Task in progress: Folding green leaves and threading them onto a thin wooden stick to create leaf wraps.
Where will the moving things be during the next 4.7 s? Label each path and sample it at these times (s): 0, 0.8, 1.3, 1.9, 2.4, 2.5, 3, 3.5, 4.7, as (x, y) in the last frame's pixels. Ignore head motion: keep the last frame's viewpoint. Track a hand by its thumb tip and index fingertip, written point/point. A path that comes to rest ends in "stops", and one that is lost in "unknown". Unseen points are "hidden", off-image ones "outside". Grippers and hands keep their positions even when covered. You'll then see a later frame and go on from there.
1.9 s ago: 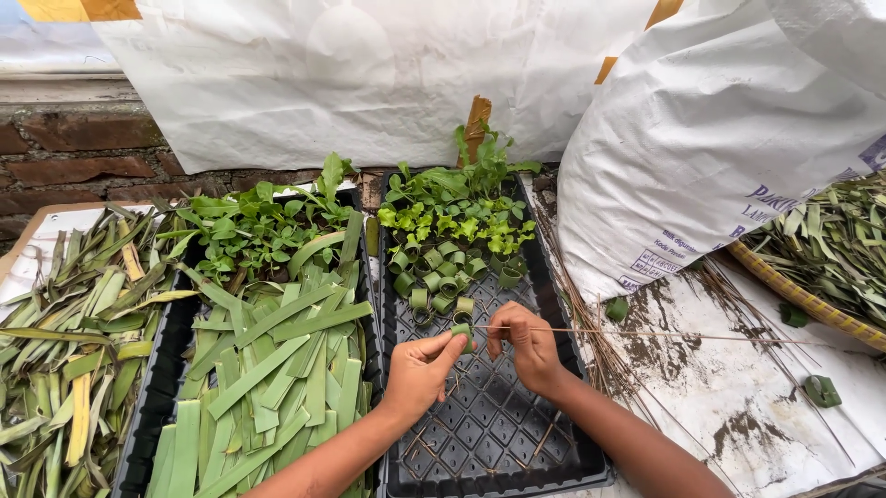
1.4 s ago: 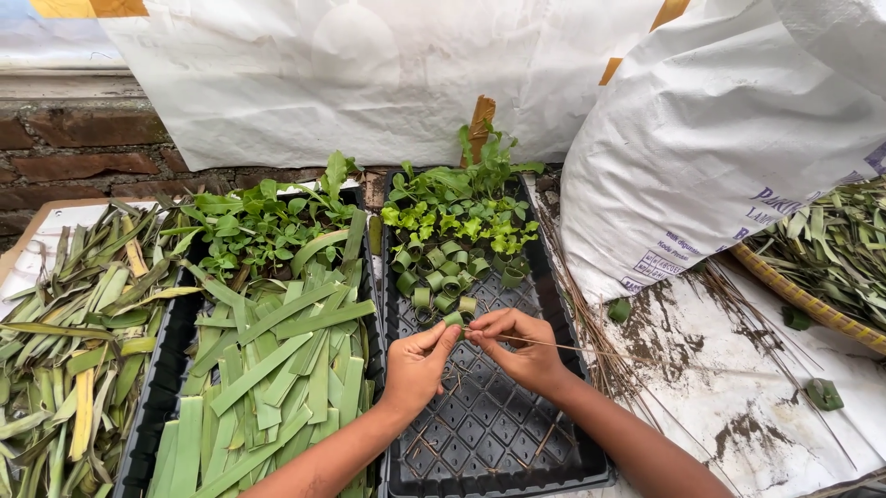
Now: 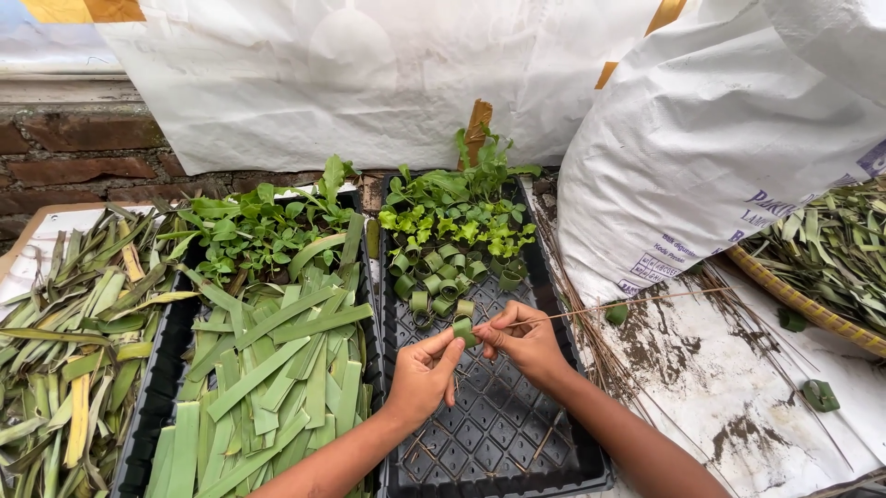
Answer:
rolled green leaf ring: (464, 332) (471, 341) (475, 346) (475, 347) (473, 349) (472, 347) (471, 346) (466, 341) (459, 331)
long thin wooden stick: (606, 306) (584, 295) (578, 291) (580, 299) (579, 296) (578, 295) (583, 297) (600, 316) (629, 313)
left hand: (462, 346)/(469, 328) (466, 346)/(483, 337) (470, 350)/(484, 338) (470, 351)/(488, 344) (467, 352)/(480, 343) (466, 351)/(478, 340) (465, 350)/(482, 342) (466, 347)/(478, 342) (457, 334)/(466, 327)
right hand: (479, 334)/(497, 335) (481, 333)/(494, 336) (482, 330)/(490, 335) (482, 334)/(486, 338) (481, 335)/(490, 339) (481, 335)/(490, 339) (479, 335)/(490, 339) (474, 344)/(484, 342) (481, 329)/(481, 323)

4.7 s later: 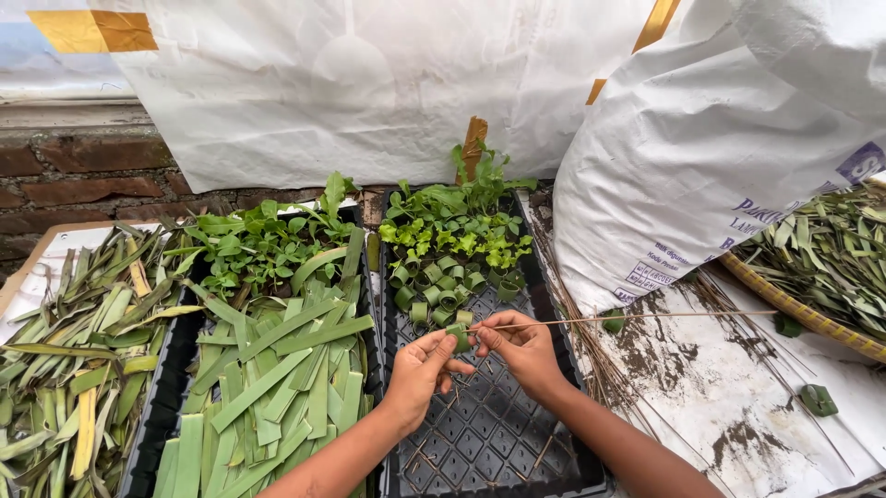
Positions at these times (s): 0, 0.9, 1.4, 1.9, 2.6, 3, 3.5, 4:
long thin wooden stick: (623, 317) (603, 315) (608, 325) (617, 420) (569, 294) (582, 311) (561, 310) (554, 261)
left hand: (456, 341)/(465, 334) (461, 349)/(473, 337) (459, 347)/(468, 341) (466, 355)/(474, 348) (459, 348)/(467, 343) (464, 353)/(469, 346) (469, 358)/(479, 346) (466, 352)/(473, 346)
right hand: (479, 335)/(480, 330) (478, 343)/(474, 341) (475, 343)/(477, 338) (473, 349)/(474, 347) (486, 337)/(480, 323) (485, 339)/(492, 342) (487, 341)/(493, 343) (496, 323)/(495, 327)

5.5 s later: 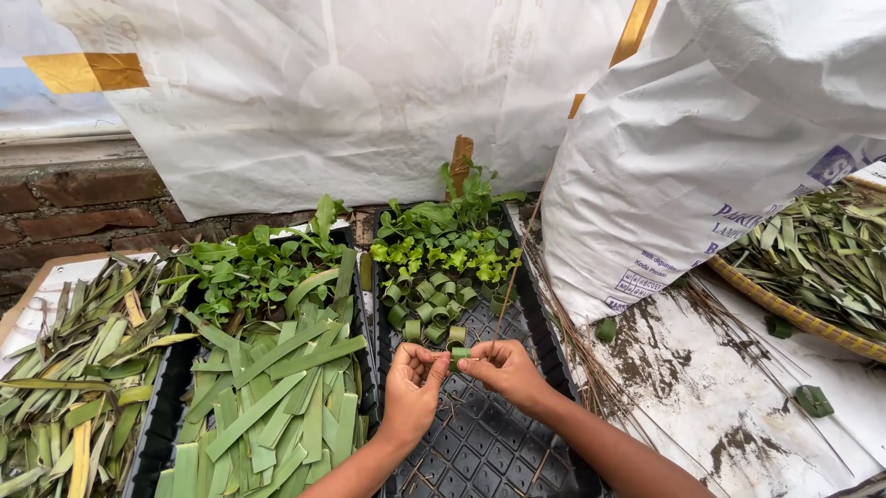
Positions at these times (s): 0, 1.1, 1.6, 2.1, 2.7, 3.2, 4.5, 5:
long thin wooden stick: (519, 261) (546, 256) (555, 265) (559, 267) (555, 288) hidden (542, 284) (570, 273)
left hand: (445, 361)/(431, 361) (452, 362)/(443, 340) (460, 365)/(460, 350) (456, 368)/(457, 360) (457, 368)/(457, 365) (461, 373)/(459, 378) (458, 368)/(461, 359) (457, 367)/(461, 358)
right hand: (458, 364)/(468, 374) (466, 351)/(462, 348) (471, 352)/(462, 348) (466, 356)/(463, 360) (464, 359)/(467, 366) (465, 364)/(480, 377) (465, 357)/(465, 363) (467, 360)/(462, 353)

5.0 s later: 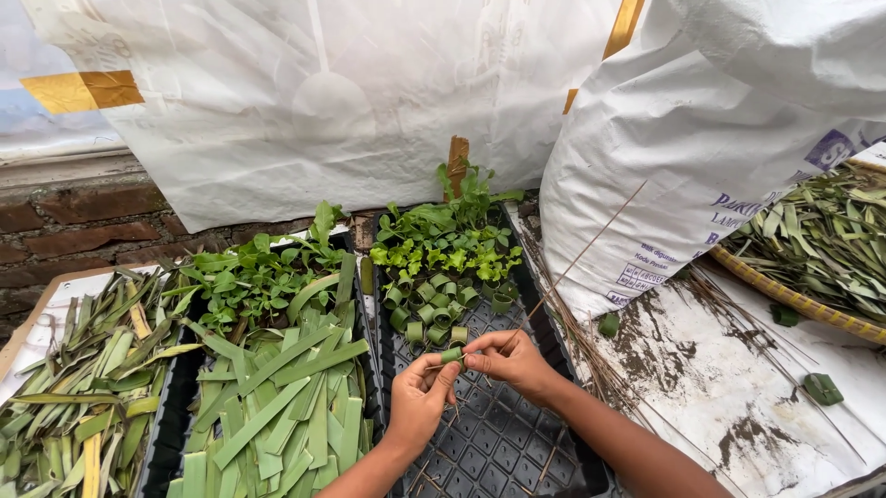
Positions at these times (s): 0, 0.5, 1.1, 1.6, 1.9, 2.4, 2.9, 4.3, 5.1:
rolled green leaf ring: (451, 356) (453, 357) (455, 357) (447, 349) (453, 346) (458, 345) stops
long thin wooden stick: (568, 270) (558, 280) (542, 292) (550, 270) (545, 257) (540, 253) (532, 260) (558, 251) (540, 249)
left hand: (458, 369)/(462, 360) (460, 368)/(463, 367) (460, 371)/(461, 371) (453, 362)/(459, 358) (447, 359)/(456, 345) (452, 363)/(454, 343) (455, 362)/(448, 340) (452, 363)/(439, 340) (457, 370)/(449, 356)
right hand: (468, 362)/(463, 354) (466, 360)/(465, 363) (469, 361)/(471, 368) (480, 341)/(478, 360) (471, 342)/(460, 338) (467, 347)/(464, 353) (468, 360)/(465, 367) (467, 349)/(463, 356) (465, 353)/(471, 361)

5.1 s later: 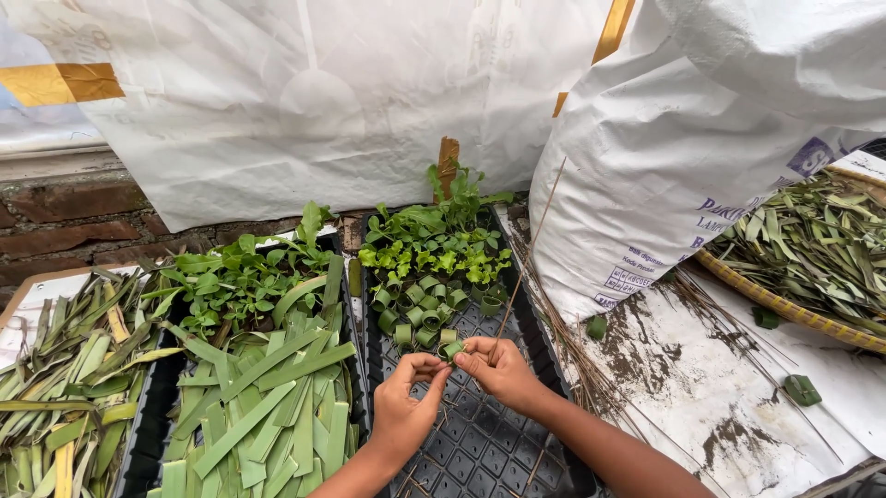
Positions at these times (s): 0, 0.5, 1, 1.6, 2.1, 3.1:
rolled green leaf ring: (453, 350) (449, 355) (453, 346) (455, 345) (475, 318) (483, 312)
long thin wooden stick: (530, 253) (530, 258) (535, 254) (538, 252) (561, 247) (572, 245)
left hand: (447, 375)/(439, 360) (443, 374)/(429, 369) (442, 370)/(434, 358) (436, 369)/(435, 358) (337, 420)/(312, 373) (314, 332)/(304, 332)
right hand: (455, 357)/(461, 366) (451, 366)/(450, 374) (458, 354)/(454, 359) (457, 352)/(455, 358) (474, 328)/(489, 347) (485, 321)/(487, 316)

